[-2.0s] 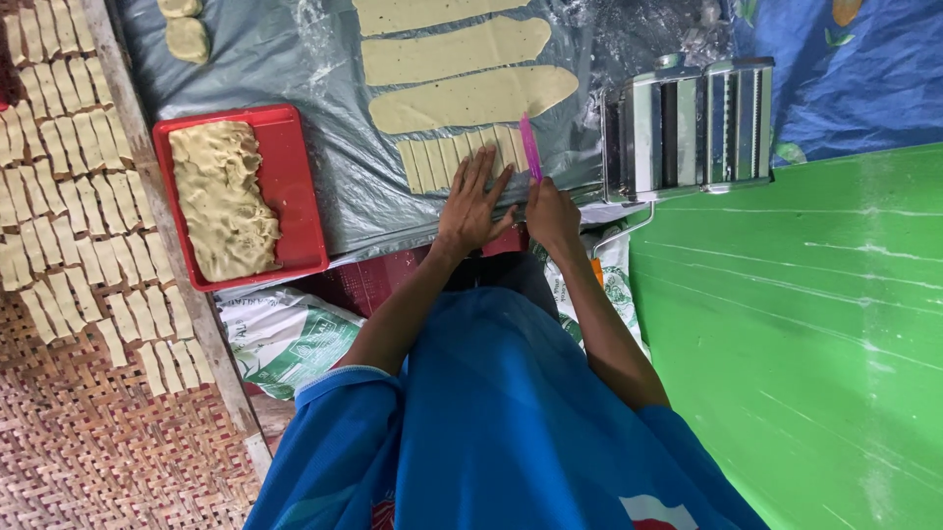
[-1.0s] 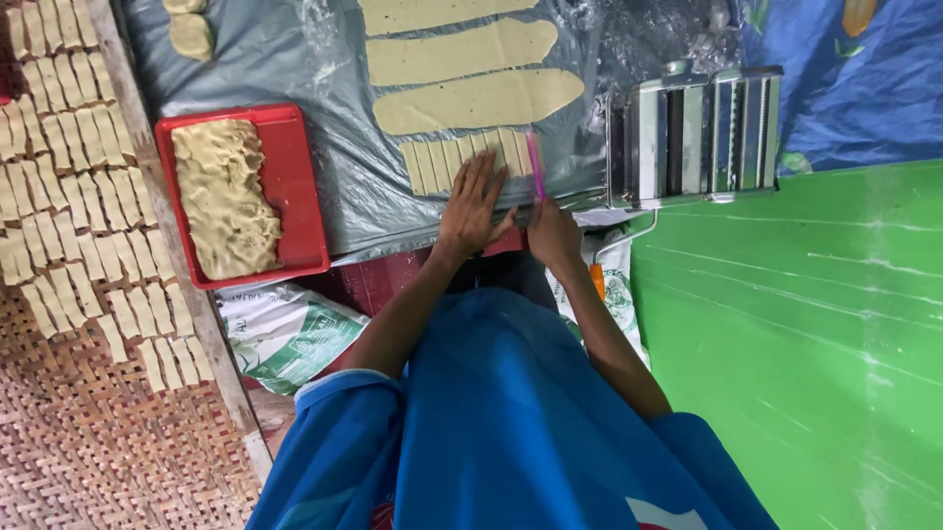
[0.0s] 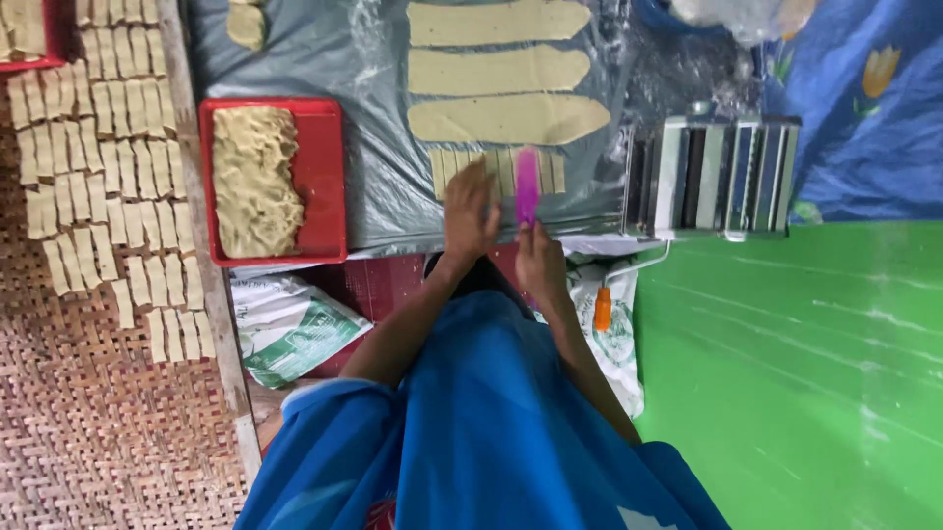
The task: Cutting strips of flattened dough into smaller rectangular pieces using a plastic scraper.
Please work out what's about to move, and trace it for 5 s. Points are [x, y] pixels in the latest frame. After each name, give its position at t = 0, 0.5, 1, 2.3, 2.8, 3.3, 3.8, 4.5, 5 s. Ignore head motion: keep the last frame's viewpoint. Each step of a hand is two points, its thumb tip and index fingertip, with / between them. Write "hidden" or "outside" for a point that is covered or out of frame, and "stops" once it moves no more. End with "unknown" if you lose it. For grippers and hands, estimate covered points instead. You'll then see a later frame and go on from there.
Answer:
pink plastic scraper: [526, 185] [445, 133] [445, 143] [489, 148] [466, 136] [469, 141] [478, 179] [472, 136] [479, 133]
left hand: [499, 200]/[497, 170] [428, 128]/[419, 112] [436, 125]/[432, 110] [308, 217]/[313, 216] [405, 174]/[412, 157] [455, 138]/[457, 117] [457, 138]/[458, 114] [454, 146]/[453, 121] [464, 152]/[468, 122]
right hand: [522, 240]/[522, 225] [453, 167]/[457, 175] [442, 182]/[453, 187] [490, 185]/[487, 206] [470, 171]/[476, 181] [468, 176]/[474, 187] [477, 212]/[484, 227] [472, 170]/[478, 185] [478, 169]/[484, 183]

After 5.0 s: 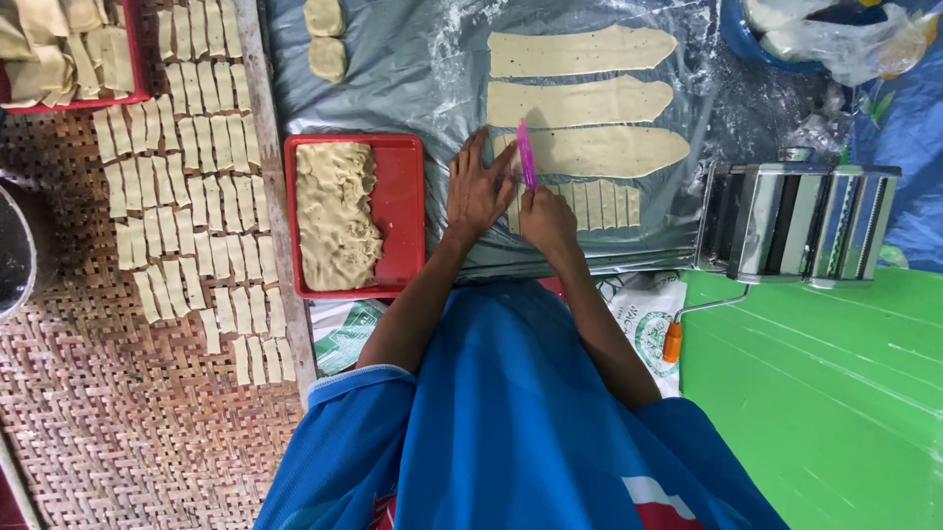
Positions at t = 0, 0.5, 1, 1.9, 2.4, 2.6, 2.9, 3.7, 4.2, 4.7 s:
pink plastic scraper: [526, 156] [526, 161] [533, 196] [545, 187] [535, 164] [535, 161] [532, 162] [536, 159] [537, 162] [546, 199]
left hand: [512, 175]/[516, 146] [514, 173]/[515, 146] [514, 175]/[515, 148] [516, 188]/[523, 155] [524, 194]/[529, 157] [525, 193]/[529, 157] [525, 193]/[529, 156] [525, 191]/[526, 152] [525, 189]/[521, 148] [519, 182]/[508, 144]
right hand: [524, 191]/[530, 204] [526, 193]/[528, 209] [529, 232]/[533, 249] [545, 220]/[541, 240] [537, 196]/[542, 210] [532, 194]/[539, 209] [526, 197]/[533, 211] [537, 192]/[540, 203] [532, 197]/[537, 212] [542, 228]/[543, 248]

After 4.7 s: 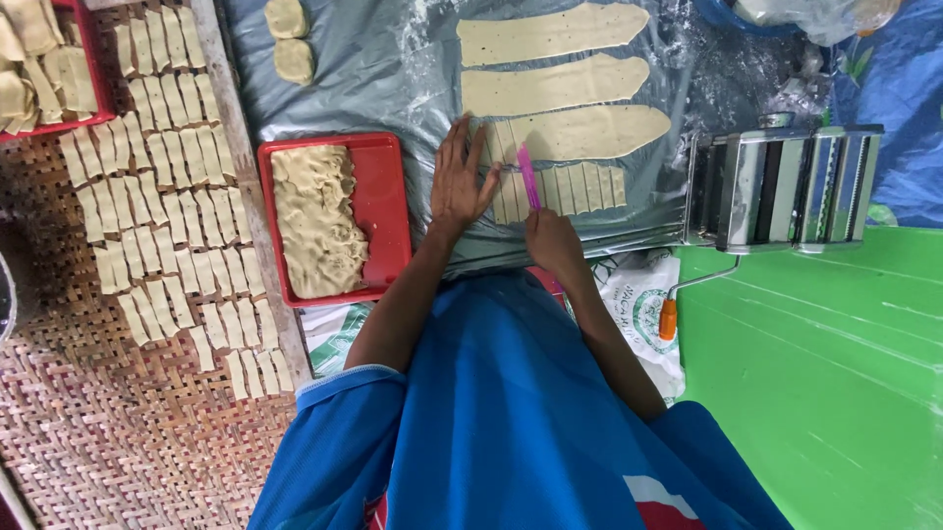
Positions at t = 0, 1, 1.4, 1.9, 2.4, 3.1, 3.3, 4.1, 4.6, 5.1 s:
pink plastic scraper: [529, 180] [520, 145] [526, 162] [546, 161] [563, 175] [592, 156] [593, 152] [533, 137] [525, 134] [523, 132]
left hand: [499, 163]/[486, 126] [480, 155]/[468, 129] [481, 155]/[469, 127] [489, 161]/[478, 132] [516, 173]/[515, 130] [507, 166]/[502, 121] [502, 165]/[497, 117] [508, 163]/[500, 124] [521, 170]/[512, 129] [521, 171]/[514, 130]
right hand: [526, 209]/[530, 229] [521, 177]/[528, 191] [522, 198]/[530, 214] [542, 197]/[539, 217] [556, 210]/[552, 231] [589, 198]/[588, 220] [592, 195]/[588, 220] [534, 173]/[544, 182] [529, 167]/[539, 173] [522, 168]/[532, 178]

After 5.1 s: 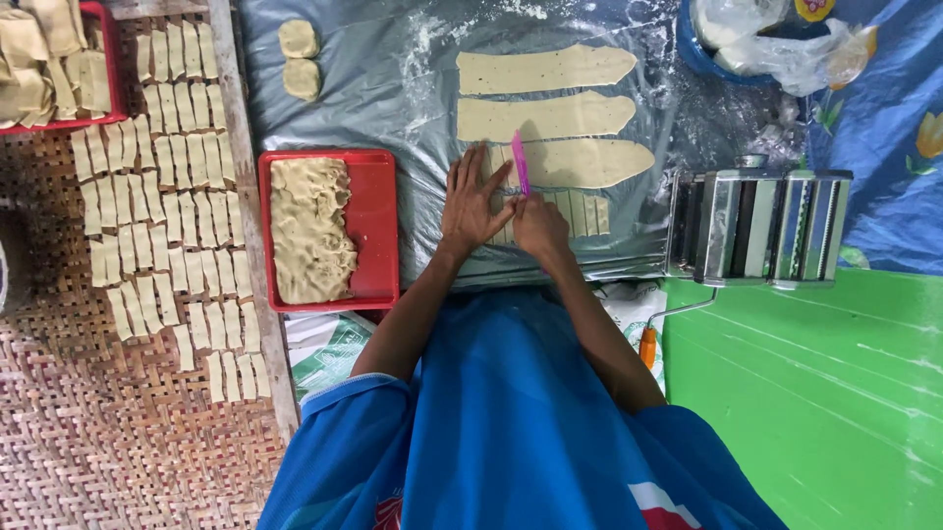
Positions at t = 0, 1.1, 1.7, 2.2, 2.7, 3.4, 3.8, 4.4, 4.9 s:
pink plastic scraper: [520, 165] [529, 192] [528, 187] [534, 204] [528, 191] [530, 167] [531, 167] [538, 205] [533, 180]
left hand: [517, 202]/[512, 163] [515, 198]/[509, 165] [513, 197]/[508, 160] [512, 196]/[508, 162] [515, 200]/[512, 166] [526, 219]/[521, 175] stops
right hand: [518, 199]/[527, 208] [525, 222]/[532, 238] [532, 220]/[535, 229] [532, 239]/[539, 253] [530, 225]/[530, 239] [530, 199]/[539, 213] [533, 200]/[536, 211] [538, 235]/[539, 252] [532, 213]/[534, 229]

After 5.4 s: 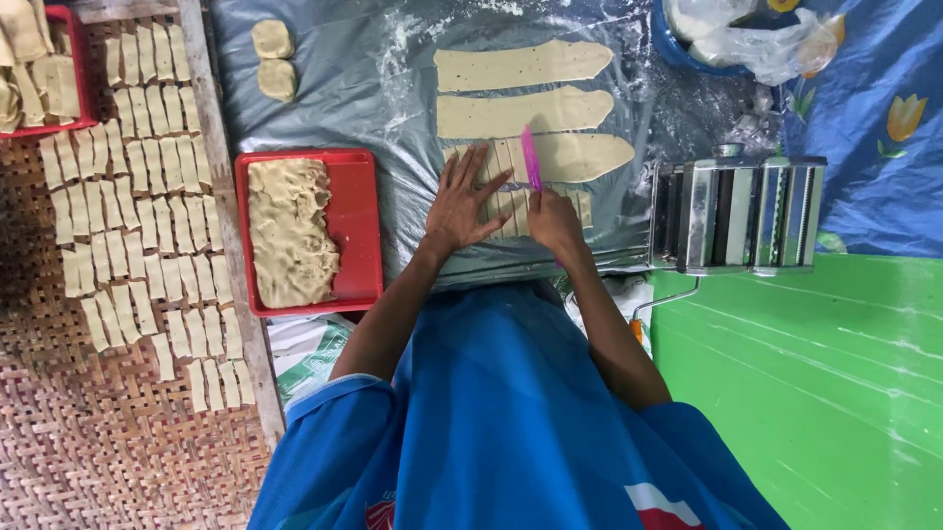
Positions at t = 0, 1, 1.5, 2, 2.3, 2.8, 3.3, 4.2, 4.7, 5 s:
pink plastic scraper: [530, 159] [532, 193] [533, 185] [526, 151] [539, 154] [533, 152] [535, 177] [529, 155] [540, 184] [541, 194]
left hand: [514, 216]/[514, 173] [507, 186]/[514, 166] [511, 188]/[519, 165] [509, 190]/[515, 166] [516, 183]/[525, 153] [518, 183]/[525, 154] [517, 179]/[520, 151] stops
right hand: [534, 189]/[536, 201] [532, 223]/[537, 238] [530, 216]/[534, 233] [528, 182]/[529, 197] [537, 183]/[544, 199] [533, 185]/[536, 199] [537, 207]/[539, 220] [528, 185]/[532, 200] [543, 214]/[547, 229] [542, 220]/[547, 237]

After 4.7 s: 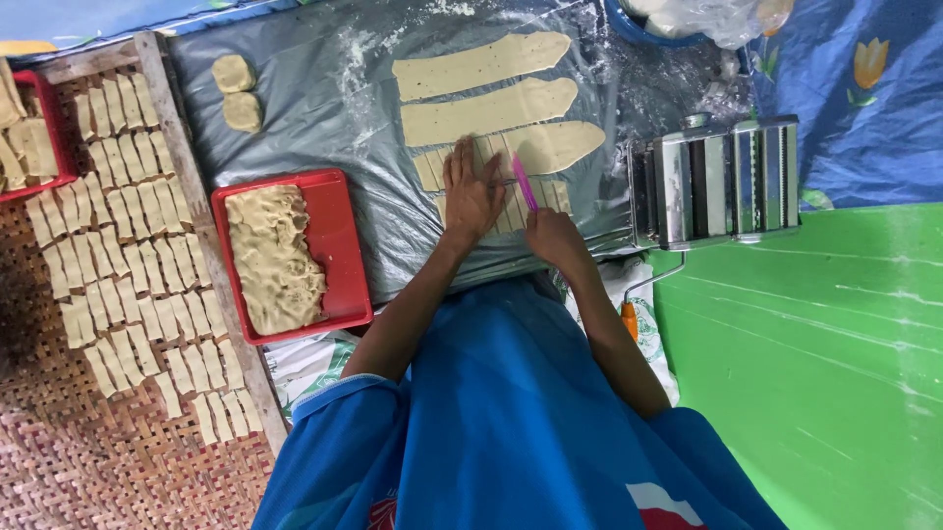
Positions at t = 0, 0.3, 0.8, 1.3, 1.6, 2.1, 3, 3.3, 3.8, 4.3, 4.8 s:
pink plastic scraper: [523, 183] [525, 192] [533, 162] [527, 152] [521, 153] [525, 171] [527, 161] [524, 150] [541, 194] [546, 187] [539, 151]
left hand: [501, 185]/[499, 157] [498, 182]/[497, 158] [507, 183]/[510, 150] [510, 178]/[510, 144] [511, 176]/[511, 144] [512, 176]/[511, 146] [512, 183]/[511, 159] [512, 186]/[511, 161] [515, 183]/[511, 163] [515, 184]/[515, 163] [527, 178]/[525, 146]
right hand: [530, 212]/[536, 226] [528, 218]/[537, 234] [536, 191]/[542, 209] [533, 184]/[543, 198] [530, 183]/[532, 198] [528, 200]/[537, 213] [530, 191]/[539, 205] [529, 179]/[535, 195] [545, 222]/[551, 238] [549, 218]/[552, 240] [542, 181]/[553, 194]

